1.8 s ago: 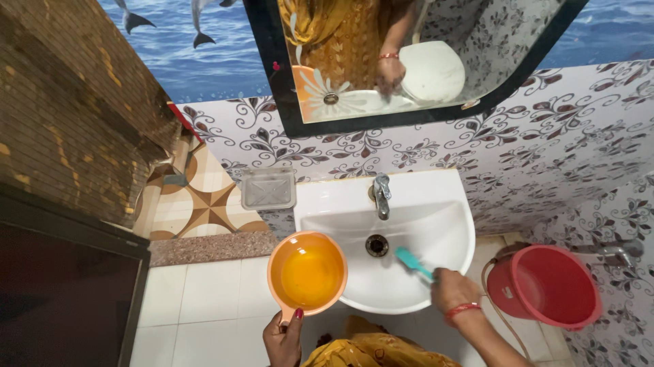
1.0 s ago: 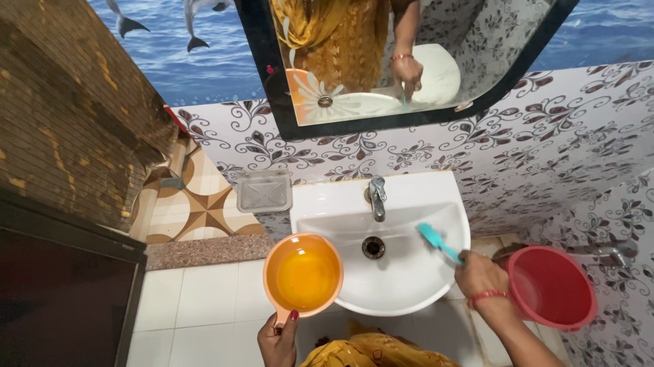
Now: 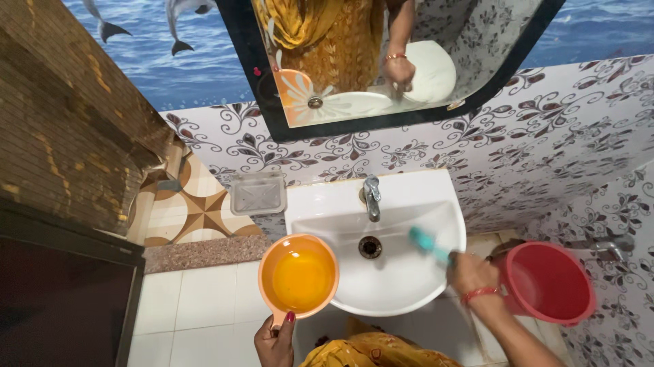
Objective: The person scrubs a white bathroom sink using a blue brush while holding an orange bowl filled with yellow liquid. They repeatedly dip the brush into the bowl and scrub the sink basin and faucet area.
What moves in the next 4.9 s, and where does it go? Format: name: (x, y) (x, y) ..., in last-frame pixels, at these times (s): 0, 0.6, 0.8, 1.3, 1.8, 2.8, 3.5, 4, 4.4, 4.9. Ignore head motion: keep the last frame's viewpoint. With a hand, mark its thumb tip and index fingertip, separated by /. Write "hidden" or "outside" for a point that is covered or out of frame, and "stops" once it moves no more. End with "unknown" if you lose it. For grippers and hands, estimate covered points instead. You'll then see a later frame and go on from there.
turquoise scrub brush: (430, 247) (416, 277) (446, 240) (440, 251) (421, 249) (399, 260) (432, 238) (419, 237) (420, 241) (412, 238)
right hand: (450, 268)/(451, 259) (444, 291)/(446, 283) (472, 261)/(472, 252) (460, 271)/(464, 264) (441, 270)/(441, 262) (425, 271)/(421, 271) (455, 259)/(451, 256) (440, 254)/(438, 246) (446, 259)/(442, 252) (441, 256)/(433, 253)

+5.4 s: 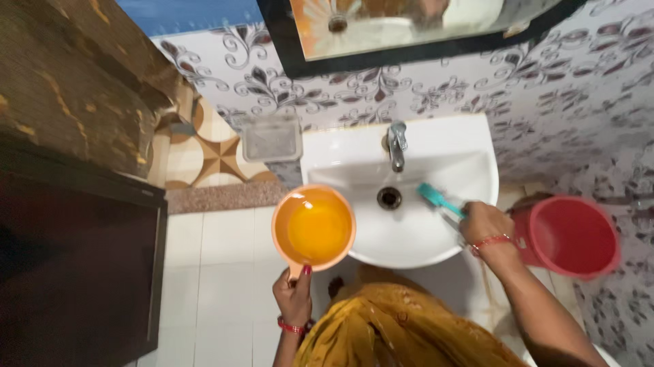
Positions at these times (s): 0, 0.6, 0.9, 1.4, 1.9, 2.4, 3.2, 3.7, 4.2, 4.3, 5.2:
turquoise scrub brush: (441, 201) (411, 211) (438, 196) (433, 196) (432, 192) (418, 212) (439, 188) (445, 160) (445, 162) (428, 157) (426, 161)
left hand: (307, 269)/(309, 271) (306, 266)/(308, 269) (304, 266)/(307, 266) (306, 266)/(308, 267) (305, 266)/(309, 271) (304, 268)/(307, 268) (304, 268)/(308, 267) (305, 268)/(307, 264) (306, 264)/(304, 257) stops
right hand: (467, 221)/(464, 214) (441, 224)/(438, 219) (462, 214)/(459, 208) (455, 215)/(454, 212) (456, 209)/(453, 208) (450, 226)/(442, 221) (461, 206)/(455, 195) (466, 193)/(470, 177) (458, 194)/(462, 183) (443, 188)/(445, 177) (444, 193)/(447, 183)

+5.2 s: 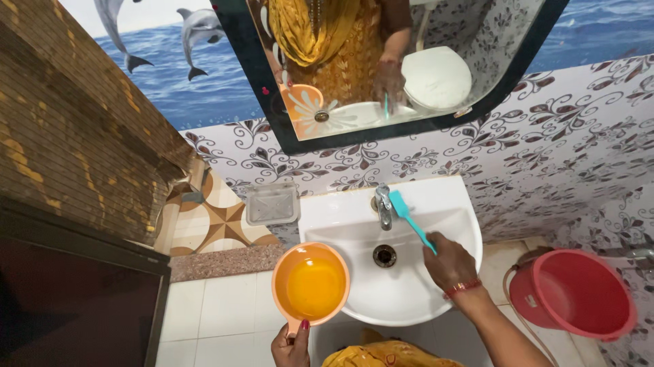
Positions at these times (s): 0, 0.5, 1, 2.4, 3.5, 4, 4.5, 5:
turquoise scrub brush: (410, 219) (411, 218) (421, 213) (419, 212) (450, 209) (456, 218) (453, 219) (443, 223)
right hand: (428, 247)/(431, 238) (428, 247)/(431, 235) (438, 239)/(441, 228) (433, 237)/(437, 225) (461, 237)/(467, 227) (471, 252)/(475, 244) (463, 254)/(468, 240) (451, 256)/(458, 248)

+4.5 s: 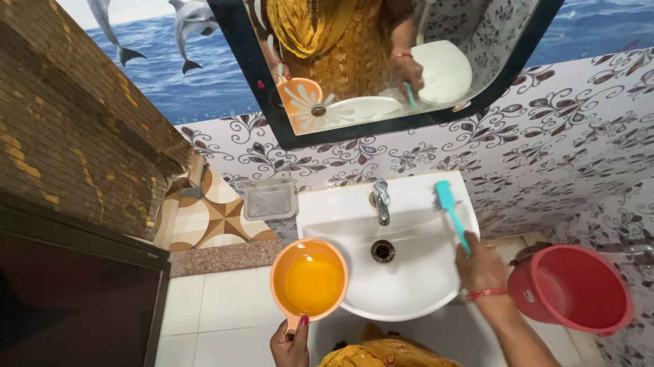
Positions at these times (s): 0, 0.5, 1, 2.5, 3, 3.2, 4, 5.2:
turquoise scrub brush: (451, 213) (441, 217) (432, 213) (440, 205) (422, 214) (459, 204) (420, 211) (447, 208)
right hand: (460, 247)/(466, 234) (448, 250)/(455, 242) (442, 247)/(446, 235) (456, 233)/(457, 222) (440, 243)/(444, 230) (470, 234)/(475, 224) (437, 240)/(441, 228) (458, 237)/(463, 226)

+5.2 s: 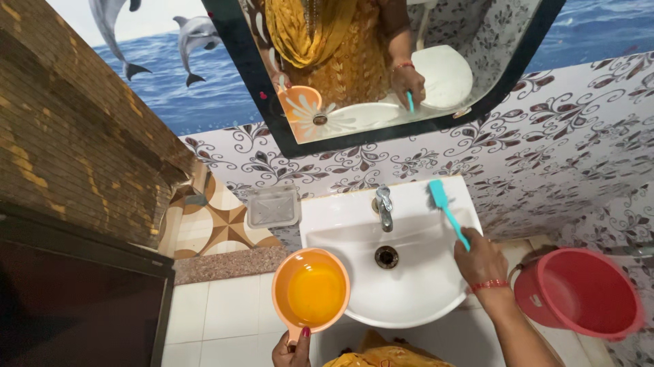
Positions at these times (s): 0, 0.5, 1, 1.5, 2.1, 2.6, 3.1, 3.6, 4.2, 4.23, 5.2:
turquoise scrub brush: (448, 212) (447, 214) (445, 217) (450, 219) (444, 207) (450, 211) (454, 216) (462, 222) (441, 220) (428, 223) (445, 200)
right hand: (459, 242)/(464, 231) (458, 245)/(463, 235) (456, 248)/(461, 236) (460, 249)/(464, 239) (457, 238)/(462, 227) (461, 240)/(467, 226) (465, 245)/(470, 231) (474, 254)/(480, 242) (453, 251)/(460, 239) (447, 254)/(453, 242) (455, 229)/(461, 216)

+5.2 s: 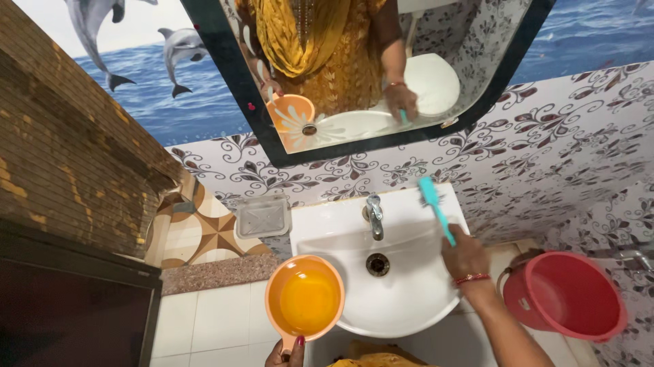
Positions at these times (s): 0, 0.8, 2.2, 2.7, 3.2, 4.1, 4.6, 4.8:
turquoise scrub brush: (436, 209) (445, 225) (424, 238) (416, 242) (425, 243) (405, 235) (405, 238) (439, 227)
right hand: (446, 238)/(451, 225) (457, 258)/(464, 244) (439, 268)/(444, 254) (434, 273)/(439, 259) (437, 271)/(442, 258) (423, 266)/(426, 254) (425, 269)/(429, 254) (448, 257)/(454, 246)

